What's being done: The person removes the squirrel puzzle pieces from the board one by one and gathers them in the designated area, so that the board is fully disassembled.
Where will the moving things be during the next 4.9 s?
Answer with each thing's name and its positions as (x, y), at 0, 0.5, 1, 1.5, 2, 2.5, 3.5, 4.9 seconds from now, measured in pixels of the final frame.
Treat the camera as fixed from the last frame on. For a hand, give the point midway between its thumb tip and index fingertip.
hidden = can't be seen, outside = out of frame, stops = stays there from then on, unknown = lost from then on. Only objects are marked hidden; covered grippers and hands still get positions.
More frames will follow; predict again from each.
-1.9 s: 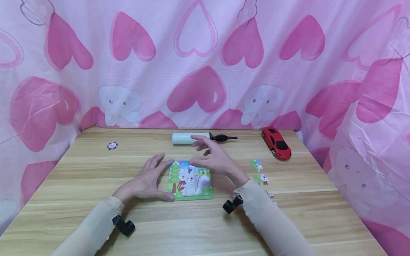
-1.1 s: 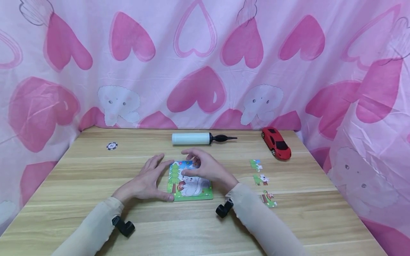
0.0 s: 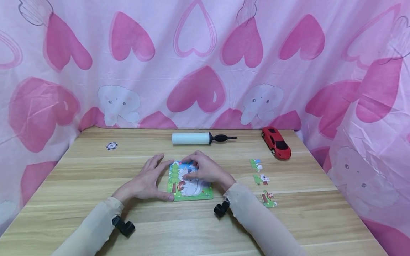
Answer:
blue sky puzzle piece: (187, 166) (188, 166) (188, 166) (188, 165) (188, 165) (188, 165) (188, 166) (195, 162)
right hand: (182, 170) (183, 170) (183, 171) (183, 171) (183, 171) (183, 170) (186, 168) (194, 164)

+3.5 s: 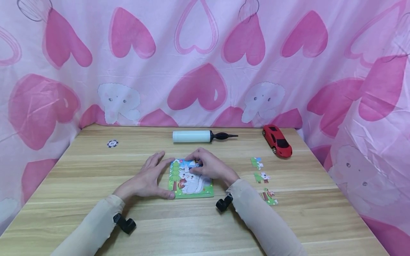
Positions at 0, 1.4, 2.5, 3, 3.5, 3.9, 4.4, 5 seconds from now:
blue sky puzzle piece: (189, 164) (197, 161) (239, 148) (242, 156) (239, 160) stops
right hand: (187, 167) (195, 162) (238, 149) (241, 157) (239, 161) (239, 163) (239, 162) (237, 154)

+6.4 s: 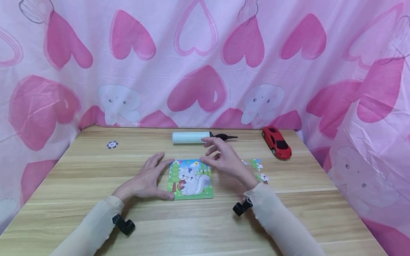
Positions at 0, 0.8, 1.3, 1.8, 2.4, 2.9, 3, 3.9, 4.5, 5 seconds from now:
squirrel face puzzle piece: (189, 175) (189, 175) (189, 175) (189, 175) (189, 175) (189, 175) (189, 175) (190, 175) (190, 173) (202, 161)
right hand: (201, 150) (191, 168) (190, 173) (189, 178) (189, 177) (190, 176) (190, 176) (191, 176) (191, 173) (203, 161)

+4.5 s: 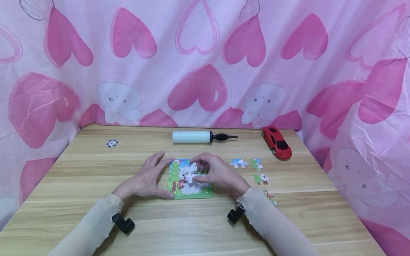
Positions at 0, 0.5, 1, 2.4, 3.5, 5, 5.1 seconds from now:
squirrel face puzzle piece: (190, 172) (202, 161) (222, 151) (245, 170) (244, 180) stops
right hand: (191, 172) (203, 160) (225, 150) (248, 169) (245, 179) (243, 158) (241, 156)

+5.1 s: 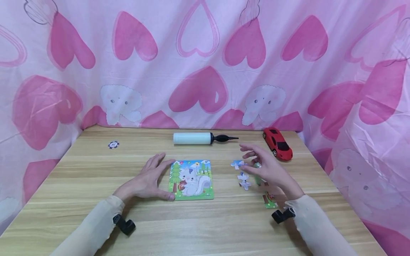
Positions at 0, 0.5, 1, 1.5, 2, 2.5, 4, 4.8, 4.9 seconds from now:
right hand: (241, 157) (224, 150) (207, 154) (197, 166) (191, 176) (189, 183) (186, 192) stops

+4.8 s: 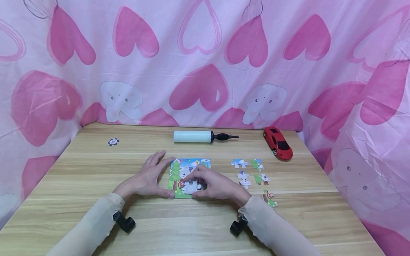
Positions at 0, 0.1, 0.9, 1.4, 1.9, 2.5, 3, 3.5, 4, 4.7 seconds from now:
squirrel body puzzle piece: (190, 187) (190, 187) (195, 178) (203, 167) (210, 161) (230, 156) (242, 164) (245, 182) (246, 193) (247, 196)
right hand: (187, 190) (187, 190) (193, 179) (202, 168) (208, 162) (228, 157) (241, 165) (244, 184) (245, 195) (246, 198)

